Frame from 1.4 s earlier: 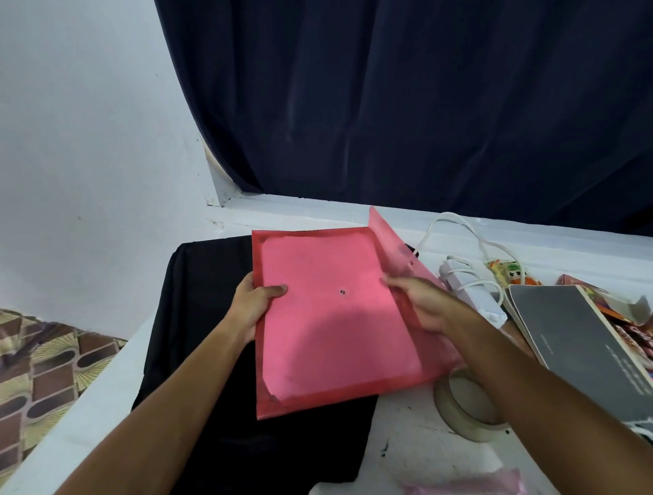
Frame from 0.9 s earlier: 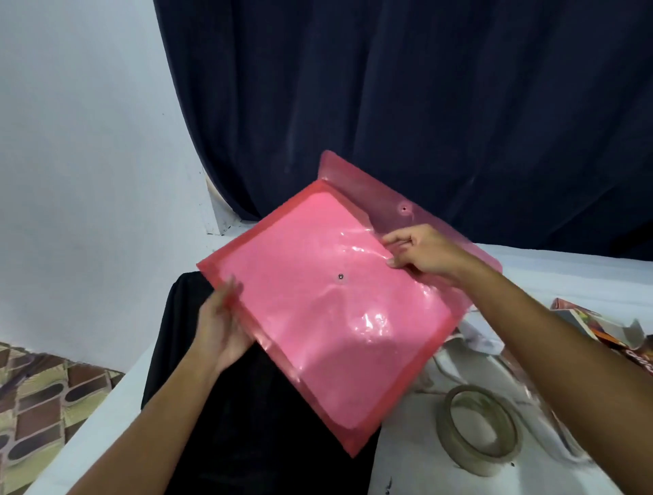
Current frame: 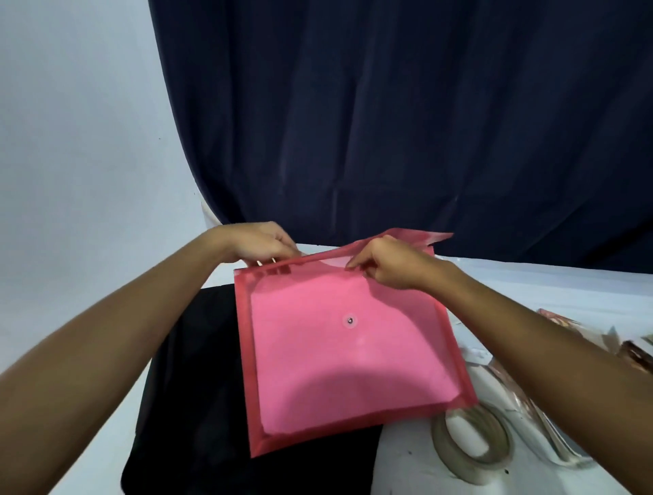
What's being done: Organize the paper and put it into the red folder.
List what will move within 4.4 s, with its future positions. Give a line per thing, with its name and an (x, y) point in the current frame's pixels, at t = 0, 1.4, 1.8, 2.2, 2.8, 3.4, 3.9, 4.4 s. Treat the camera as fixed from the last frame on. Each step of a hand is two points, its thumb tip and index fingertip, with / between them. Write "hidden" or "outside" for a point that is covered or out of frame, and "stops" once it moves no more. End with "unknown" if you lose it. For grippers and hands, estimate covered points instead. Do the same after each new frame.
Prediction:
red plastic folder: (349, 342) (335, 350) (323, 315) (315, 330) (325, 325) (333, 396) (339, 413) (345, 416)
left hand: (301, 262)/(301, 273) (311, 288)/(312, 281) (294, 257)/(301, 244) (295, 261)/(312, 252) (290, 256)/(305, 239) (273, 373)/(280, 352) (294, 381)/(301, 372) (295, 391)/(304, 376)
right hand: (371, 267)/(343, 268) (377, 282)/(356, 261) (394, 228)/(404, 220) (374, 232)/(377, 218) (383, 207)/(379, 211) (328, 353)/(313, 339) (325, 366)/(325, 368) (325, 374)/(329, 377)

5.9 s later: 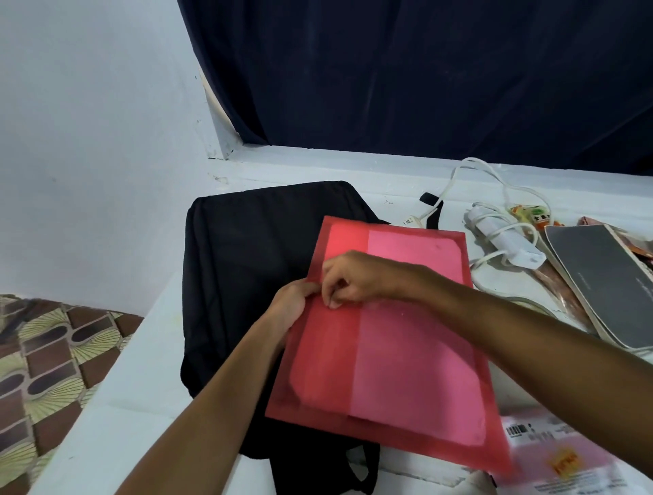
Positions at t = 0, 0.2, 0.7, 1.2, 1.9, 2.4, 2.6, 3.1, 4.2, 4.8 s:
left hand: (321, 287)/(333, 288) (322, 286)/(332, 291) (321, 289)/(334, 290) (322, 290)/(335, 288) (321, 296)/(333, 292) (324, 296)/(338, 294) (326, 299)/(340, 293) (324, 300)/(337, 296) (328, 305)/(342, 298) (329, 303)/(344, 295)
right hand: (334, 303)/(328, 306) (333, 290)/(338, 291) (396, 283)/(387, 290) (404, 303)/(401, 318) (340, 292)/(336, 302) (380, 296)/(371, 304) (376, 295)/(386, 298) (355, 314)/(350, 326) (358, 304)/(362, 319) (359, 290)/(356, 300)

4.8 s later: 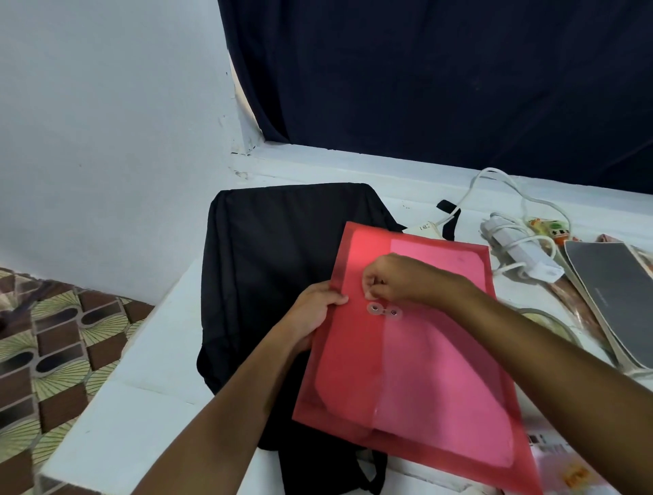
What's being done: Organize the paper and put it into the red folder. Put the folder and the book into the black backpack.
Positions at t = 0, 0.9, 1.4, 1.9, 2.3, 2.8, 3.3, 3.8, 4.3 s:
red plastic folder: (413, 347) (424, 280) (445, 389) (497, 357) (375, 390) outside outside (383, 437) (333, 364)
black backpack: (278, 294) (278, 294) (278, 294) (278, 294) (273, 336) (291, 248) (305, 287) (297, 296) (300, 317)
left hand: (345, 301)/(361, 295) (383, 176)/(418, 163) (408, 175)/(452, 122) (245, 383)/(258, 380) (299, 377)/(293, 366) (274, 215)/(286, 207) (276, 217)/(285, 223) (281, 222)/(290, 234) (298, 227)/(298, 246)
right hand: (375, 291)/(372, 300) (542, 215)/(527, 195) (534, 379)/(540, 343) (533, 412)/(567, 383) (456, 471)/(475, 427) outside outside (468, 457)/(485, 455) (351, 358)/(354, 328)

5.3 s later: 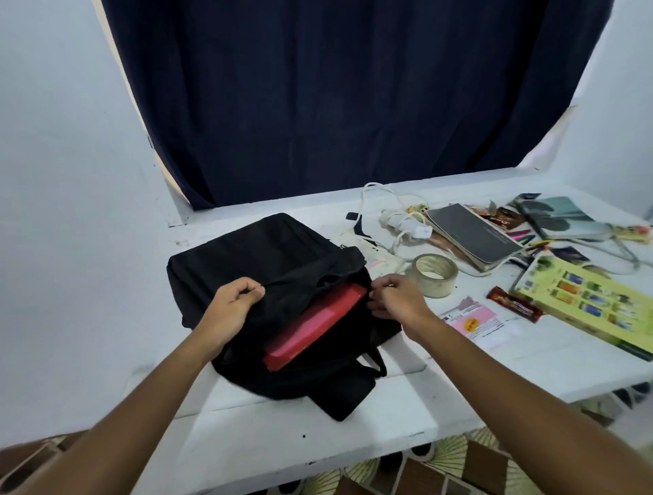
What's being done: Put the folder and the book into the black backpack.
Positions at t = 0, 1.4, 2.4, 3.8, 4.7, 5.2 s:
black backpack: (284, 308) (358, 263) (343, 255) (362, 247) (438, 260) (439, 261)
white paper booklet: (373, 256) (368, 232) (315, 270) (312, 266) hidden hidden
left hand: (263, 289)/(266, 299) (308, 297)/(313, 309) (275, 189)/(279, 200) (285, 212)/(292, 224) (311, 252)/(313, 266) (312, 251)/(313, 265)
right hand: (377, 295)/(371, 288) (380, 245)/(378, 233) (336, 278)/(324, 264) (334, 291)/(324, 290) (493, 241)/(490, 234) (476, 239)/(474, 241)

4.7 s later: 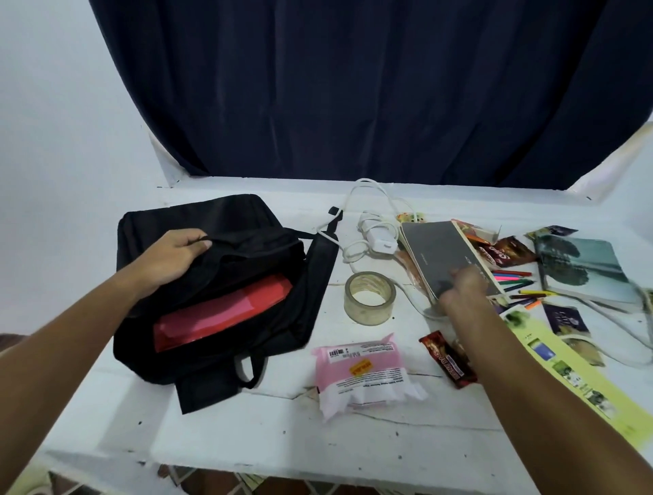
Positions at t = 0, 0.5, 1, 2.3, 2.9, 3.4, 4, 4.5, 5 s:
black backpack: (219, 291) (223, 292) (221, 291) (196, 279) (200, 281) (220, 288) (227, 288) stops
gray notebook: (447, 260) (448, 252) (352, 225) (222, 254) (226, 257) hidden hidden hidden hidden
yellow book: (571, 376) (571, 376) (571, 376) (571, 376) (571, 376) (571, 376) (571, 376) (528, 388) (529, 385)
left hand: (210, 242)/(206, 257) (211, 242)/(209, 256) (210, 240)/(207, 254) (193, 176)/(197, 190) (197, 186)/(199, 200) (220, 228)/(217, 242) (225, 265)/(224, 280) (227, 268)/(227, 283) (229, 270)/(227, 284)
right hand: (452, 277)/(451, 268) (437, 269)/(440, 271) (393, 265)/(384, 245) (233, 252)/(230, 257) (239, 252)/(241, 259) (338, 276)/(334, 276) (473, 352)/(457, 327) (491, 349)/(511, 314) (501, 371)/(544, 312)

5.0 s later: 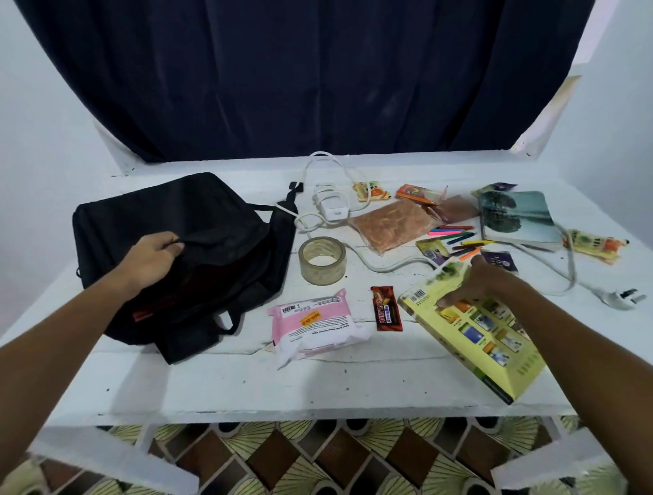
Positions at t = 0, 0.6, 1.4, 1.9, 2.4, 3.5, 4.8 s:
black backpack: (184, 260) (182, 263) (163, 264) (151, 249) (132, 240) (135, 245) (172, 257)
yellow book: (480, 329) (480, 322) (276, 259) (153, 262) (169, 247) (190, 220) hidden
left hand: (181, 244)/(181, 257) (181, 245)/(182, 258) (171, 227)/(167, 240) (139, 150)/(141, 165) (120, 146)/(124, 160) (128, 152)/(134, 167) (178, 243)/(174, 255)
right hand: (437, 309)/(478, 257) (449, 301)/(474, 275) (271, 223)/(291, 217) (180, 237)/(192, 237) (197, 221)/(206, 225) (180, 252)/(174, 239) (295, 271)/(306, 233)

